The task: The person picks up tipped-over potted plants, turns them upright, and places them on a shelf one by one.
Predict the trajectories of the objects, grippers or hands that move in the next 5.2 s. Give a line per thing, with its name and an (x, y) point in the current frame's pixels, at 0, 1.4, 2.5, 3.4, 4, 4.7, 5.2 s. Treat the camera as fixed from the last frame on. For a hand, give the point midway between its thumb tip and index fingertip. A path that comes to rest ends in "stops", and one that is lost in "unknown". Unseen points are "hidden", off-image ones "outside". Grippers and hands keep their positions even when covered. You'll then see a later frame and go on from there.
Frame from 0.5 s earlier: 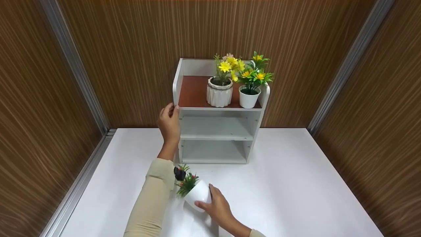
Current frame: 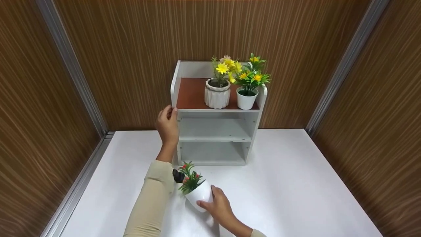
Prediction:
white pot with pink-red flowers: (197, 190) (209, 191) (212, 196) (213, 194) (216, 184) (217, 155) (209, 131)
right hand: (207, 192) (217, 196) (220, 199) (220, 197) (224, 188) (223, 161) (216, 138)

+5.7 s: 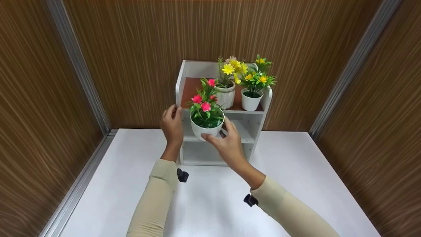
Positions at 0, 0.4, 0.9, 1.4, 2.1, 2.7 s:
white pot with pink-red flowers: (207, 115) (200, 102) (197, 94) (197, 91) (194, 85) (194, 83)
right hand: (215, 124) (208, 112) (203, 102) (203, 98) (200, 94) (200, 92)

